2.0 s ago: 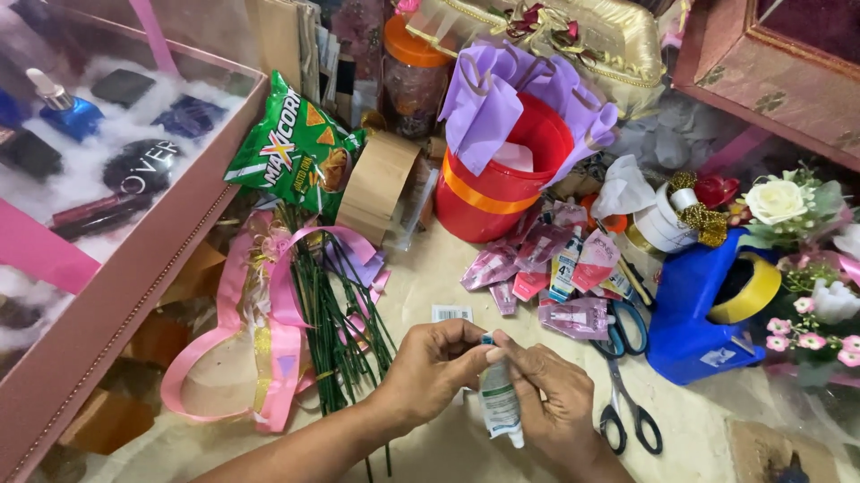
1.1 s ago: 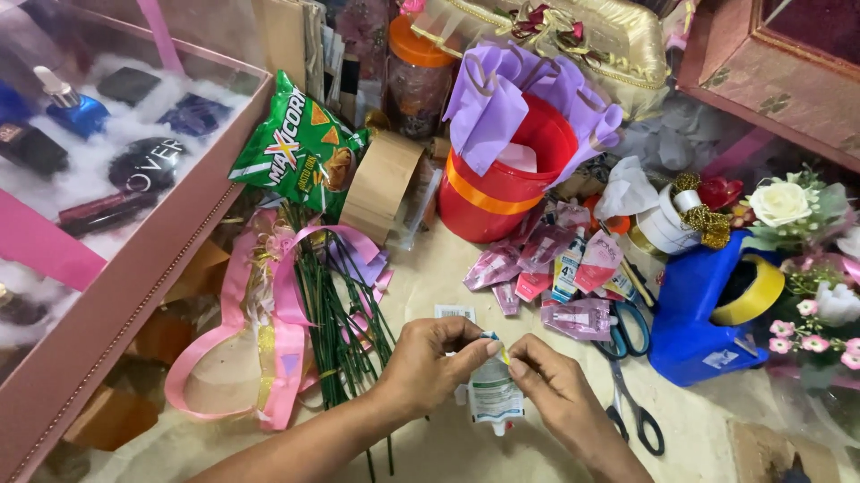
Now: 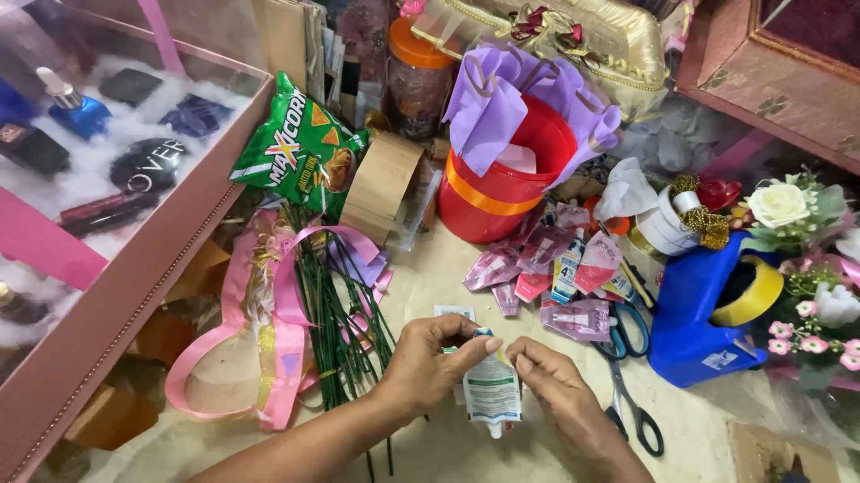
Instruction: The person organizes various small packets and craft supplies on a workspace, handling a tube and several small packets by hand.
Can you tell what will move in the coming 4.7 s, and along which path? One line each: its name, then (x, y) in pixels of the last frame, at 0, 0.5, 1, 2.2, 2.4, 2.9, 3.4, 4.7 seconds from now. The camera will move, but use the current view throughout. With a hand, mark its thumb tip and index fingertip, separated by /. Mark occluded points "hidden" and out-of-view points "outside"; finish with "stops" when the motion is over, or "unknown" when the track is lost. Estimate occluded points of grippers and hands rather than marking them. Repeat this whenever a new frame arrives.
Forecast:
white and teal spouted sachet: (492, 385) (484, 400) (497, 408) (490, 395) (488, 396) (482, 407) (475, 418) (484, 414)
left hand: (495, 339)/(481, 355) (496, 342)/(466, 367) (503, 359)/(498, 367) (505, 357)/(502, 355) (502, 358)/(502, 355) (502, 373)/(498, 379) (509, 388)/(502, 385) (514, 385)/(489, 398)
right hand: (514, 353)/(503, 376) (508, 369)/(515, 389) (512, 376)/(501, 381) (508, 364)/(505, 367) (519, 365)/(523, 352) (505, 379)/(512, 381) (511, 375)/(524, 393) (513, 370)/(516, 396)

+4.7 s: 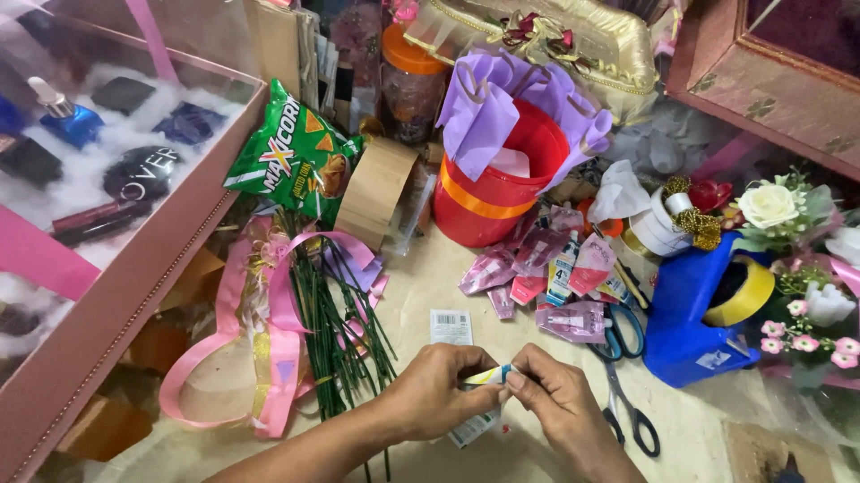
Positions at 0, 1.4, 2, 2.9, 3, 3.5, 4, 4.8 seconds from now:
white and teal spouted sachet: (478, 416) (485, 409) (484, 420) (490, 410) (494, 413) (481, 412) (487, 399) (477, 387)
left hand: (508, 386)/(484, 400) (497, 372)/(497, 363) (494, 375)/(490, 382) (497, 365)/(495, 369) (499, 366)/(495, 372) (496, 363)/(493, 364) (491, 346)/(488, 352) (478, 331)/(476, 337)
right hand: (507, 372)/(511, 397) (506, 373)/(513, 392) (504, 373)/(517, 399) (511, 371)/(508, 388) (509, 370)/(515, 392) (499, 371)/(500, 390) (502, 372)/(472, 360) (493, 371)/(489, 391)

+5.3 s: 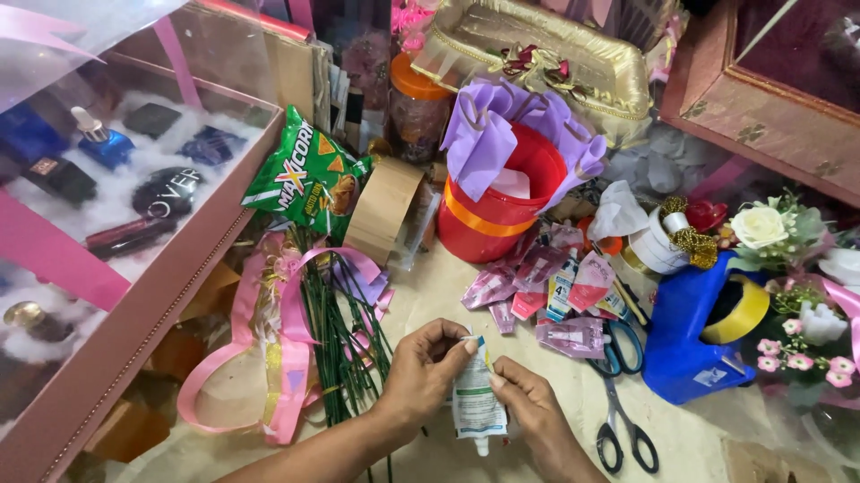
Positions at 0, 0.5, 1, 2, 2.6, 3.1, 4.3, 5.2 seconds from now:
white and teal spouted sachet: (477, 396) (486, 400) (489, 385) (568, 405) (574, 387) (574, 384) (573, 396) (570, 386)
left hand: (475, 343)/(474, 348) (476, 346)/(475, 350) (478, 354)/(480, 367) (595, 372)/(588, 374) (593, 362)/(585, 365) (589, 362)/(581, 366) (595, 367)/(588, 371) (591, 355)/(583, 360)
right hand: (488, 377)/(488, 396) (497, 376)/(493, 396) (505, 367)/(498, 393) (592, 405)/(602, 437) (754, 360)/(745, 351) (737, 349)/(724, 347) (713, 372)/(700, 391) (716, 378)/(704, 407)

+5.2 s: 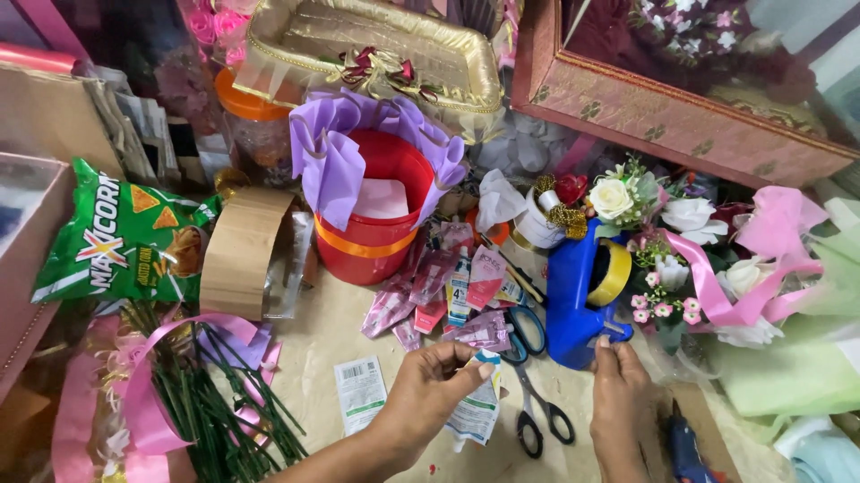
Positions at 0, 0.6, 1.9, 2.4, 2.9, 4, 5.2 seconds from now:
white and teal spouted sachet: (477, 402) (475, 404) (456, 365) (454, 369) (481, 371) (456, 350) (430, 354)
left hand: (491, 364)/(484, 371) (492, 366)/(487, 370) (491, 405)/(494, 397) (485, 404)/(486, 399) (476, 370)/(483, 362) (445, 348)/(466, 332) (422, 307)/(438, 326)
right hand: (605, 341)/(601, 370) (605, 335)/(597, 364) (519, 390)/(553, 423) (506, 394)/(547, 421) (507, 384)/(528, 406) (465, 348)/(449, 339) (438, 328)/(447, 325)

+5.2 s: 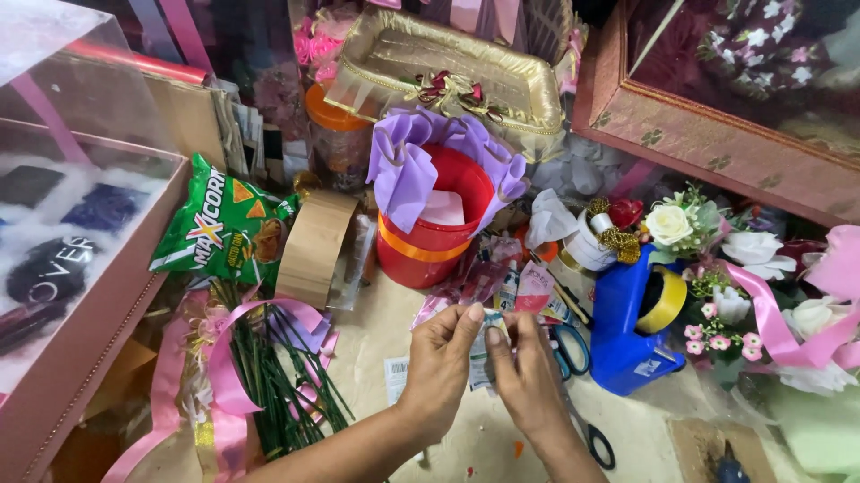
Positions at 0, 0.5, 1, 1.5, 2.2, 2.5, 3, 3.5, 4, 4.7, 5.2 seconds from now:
white and teal spouted sachet: (482, 354) (478, 376) (483, 384) (456, 399) (464, 395) (462, 395) (456, 408) (446, 409) (448, 413) (450, 416) (452, 419)
left hand: (481, 307)/(494, 328) (490, 327)/(491, 338) (465, 357)/(476, 335) (451, 372)/(449, 382) (460, 376)/(462, 384) (455, 375)/(453, 389) (452, 378)/(469, 371) (439, 371)/(452, 379) (450, 377)/(461, 390) stops
right hand: (492, 331)/(498, 331) (489, 344)/(491, 374) (494, 367)/(469, 357) (473, 380)/(452, 380) (482, 372)/(465, 379) (481, 377)/(469, 384) (471, 385)/(490, 407) (680, 328)/(678, 339) (666, 323)/(649, 336) (675, 343)/(664, 356) (656, 358)/(652, 369)

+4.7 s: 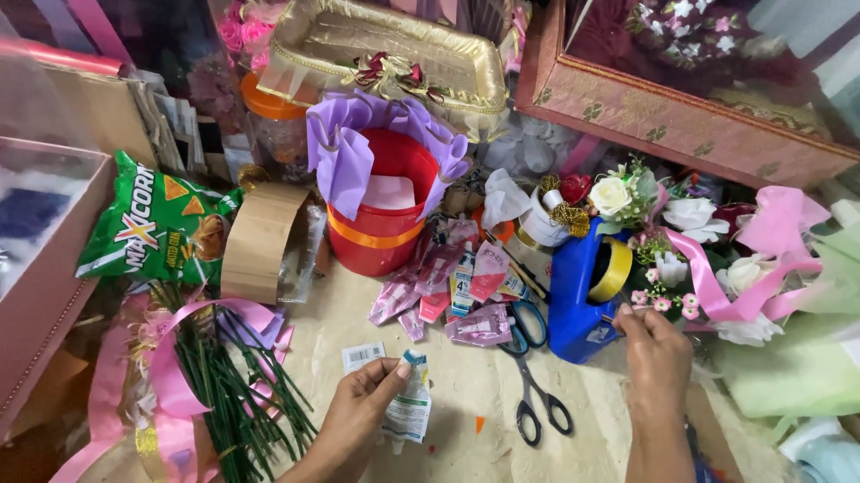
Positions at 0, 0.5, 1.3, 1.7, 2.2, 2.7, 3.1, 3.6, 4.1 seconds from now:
white and teal spouted sachet: (408, 401) (410, 404) (410, 402) (413, 390) (407, 378) (407, 382) (413, 386) (406, 389) (409, 380)
left hand: (408, 364)/(415, 375) (411, 366)/(419, 379) (409, 364)/(416, 375) (410, 362)/(420, 363) (402, 366)/(409, 352) (409, 377)/(419, 353) (408, 387)/(425, 365) (401, 372)/(409, 388) (395, 372)/(412, 366)
right hand: (622, 312)/(612, 325) (608, 328)/(604, 338) (607, 331)/(596, 354) (581, 344)/(572, 369) (434, 374)/(432, 401) (425, 362)/(422, 394) (428, 365)/(418, 384) (410, 385)/(403, 407) (416, 387)/(420, 409)

